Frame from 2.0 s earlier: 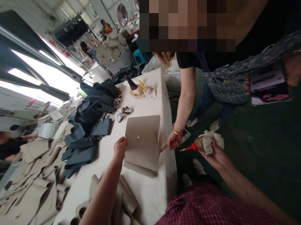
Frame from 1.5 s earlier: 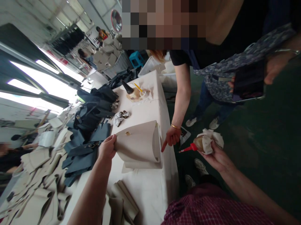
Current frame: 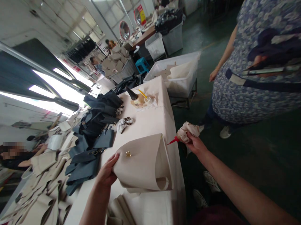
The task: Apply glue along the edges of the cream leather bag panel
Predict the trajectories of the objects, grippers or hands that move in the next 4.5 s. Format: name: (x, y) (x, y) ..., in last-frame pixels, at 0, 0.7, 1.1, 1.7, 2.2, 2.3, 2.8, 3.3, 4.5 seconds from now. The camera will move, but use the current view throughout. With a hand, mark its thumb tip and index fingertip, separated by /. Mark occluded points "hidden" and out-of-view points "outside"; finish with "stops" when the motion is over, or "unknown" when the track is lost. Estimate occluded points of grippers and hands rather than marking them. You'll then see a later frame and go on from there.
cream leather bag panel with gold clasp: (142, 162) (146, 161) (147, 161) stops
red-tipped glue bottle wrapped in cloth: (187, 133) (190, 133) (190, 135) (190, 136) (190, 134) (188, 133) (187, 134) (187, 143) (189, 150)
left hand: (120, 156)/(123, 152) (127, 150)/(129, 148) (129, 150)/(130, 149) (129, 152)/(131, 150) (130, 151)/(131, 150) (130, 151)/(131, 150) (129, 151)/(131, 150) stops
right hand: (187, 131)/(187, 128) (188, 132)/(190, 129) (189, 134)/(190, 130) (189, 135)/(189, 131) (189, 133)/(190, 129) (188, 132)/(188, 128) (186, 134)/(187, 130) (186, 143)/(187, 138) (188, 151)/(188, 144)

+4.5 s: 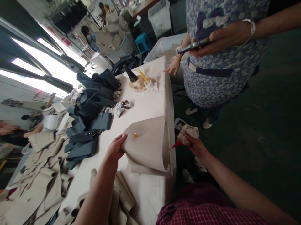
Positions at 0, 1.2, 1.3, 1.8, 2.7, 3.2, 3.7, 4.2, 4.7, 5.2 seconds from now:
cream leather bag panel with gold clasp: (147, 144) (146, 144) (147, 144) (137, 125) (141, 135) (142, 131) (143, 128) (146, 127) stops
red-tipped glue bottle wrapped in cloth: (187, 136) (189, 145) (189, 146) (195, 138) (184, 127) (186, 121) (189, 116) (194, 113) (192, 113) (189, 112)
left hand: (128, 135)/(130, 134) (130, 131)/(131, 131) (130, 129)/(132, 131) (117, 119)/(117, 116) (121, 145)/(121, 142) (122, 138)/(122, 133) (125, 131)/(126, 127) (128, 124)/(128, 120) (127, 126)/(128, 123) (127, 126)/(129, 123)
right hand: (186, 136)/(186, 130) (188, 145)/(189, 139) (187, 147)/(188, 141) (195, 138)/(194, 134) (183, 127)/(186, 122) (186, 120)/(188, 116) (191, 115)/(191, 112) (195, 111)/(195, 109) (192, 112)/(192, 109) (188, 111)/(190, 108)

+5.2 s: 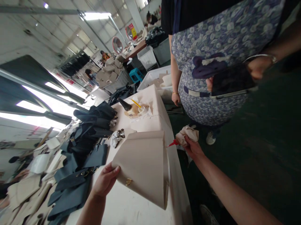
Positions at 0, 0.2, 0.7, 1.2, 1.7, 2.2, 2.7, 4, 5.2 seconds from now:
cream leather bag panel with gold clasp: (142, 166) (142, 166) (141, 167) (141, 168) (140, 172) (139, 175) (138, 183) (136, 197) (136, 194)
red-tipped glue bottle wrapped in cloth: (186, 136) (186, 138) (185, 148) (184, 153) (185, 158) (183, 165) (183, 162) (184, 175) (184, 172)
left hand: (121, 168)/(123, 162) (121, 167)/(123, 163) (121, 170)/(123, 163) (120, 172)/(122, 166) (117, 181)/(120, 174) (116, 190)/(119, 181) (114, 205)/(117, 197) outside/(119, 213) (113, 216)/(117, 208)
right hand: (185, 135)/(187, 131) (185, 137)/(186, 133) (184, 148)/(186, 142) (182, 154)/(184, 146) (184, 159)/(185, 151) (181, 168)/(183, 157) (181, 165)/(184, 155) (181, 179)/(184, 169) (181, 176)/(184, 165)

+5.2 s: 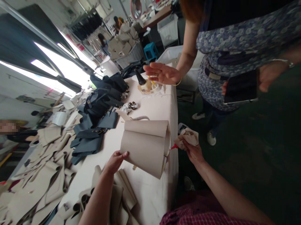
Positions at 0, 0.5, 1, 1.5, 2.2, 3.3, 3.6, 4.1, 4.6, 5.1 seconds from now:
cream leather bag panel with gold clasp: (145, 146) (146, 144) (146, 143) (145, 144) (146, 143) (142, 149) (139, 153) (137, 156) stops
red-tipped glue bottle wrapped in cloth: (186, 139) (187, 138) (187, 144) (186, 145) (186, 145) (184, 150) (183, 152) (183, 149) (181, 151) (184, 147)
left hand: (128, 152)/(130, 151) (129, 151)/(130, 149) (129, 150)/(129, 147) (129, 151)/(130, 149) (127, 148)/(127, 146) (123, 164)/(125, 160) (119, 170)/(122, 164) (115, 171)/(120, 165) stops
right hand: (184, 140)/(188, 134) (184, 138)/(188, 132) (185, 144)/(188, 139) (184, 145)/(187, 140) (184, 147)/(187, 140) unknown

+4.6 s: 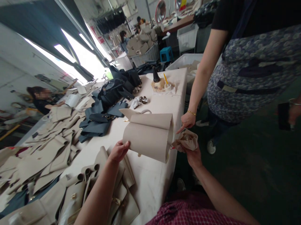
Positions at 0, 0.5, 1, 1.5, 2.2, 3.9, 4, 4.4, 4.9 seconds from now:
red-tipped glue bottle wrapped in cloth: (187, 141) (190, 136) (192, 133) (194, 134) (190, 142) hidden (194, 127) stops
left hand: (129, 143)/(132, 141) (129, 142)/(131, 140) (128, 141)/(131, 139) (129, 142)/(132, 140) (131, 140)/(133, 139) (130, 138)/(132, 138) stops
right hand: (182, 144)/(187, 136) (186, 139)/(192, 132) (187, 135)/(194, 128) (190, 135)/(195, 129) (186, 142)/(190, 137) unknown

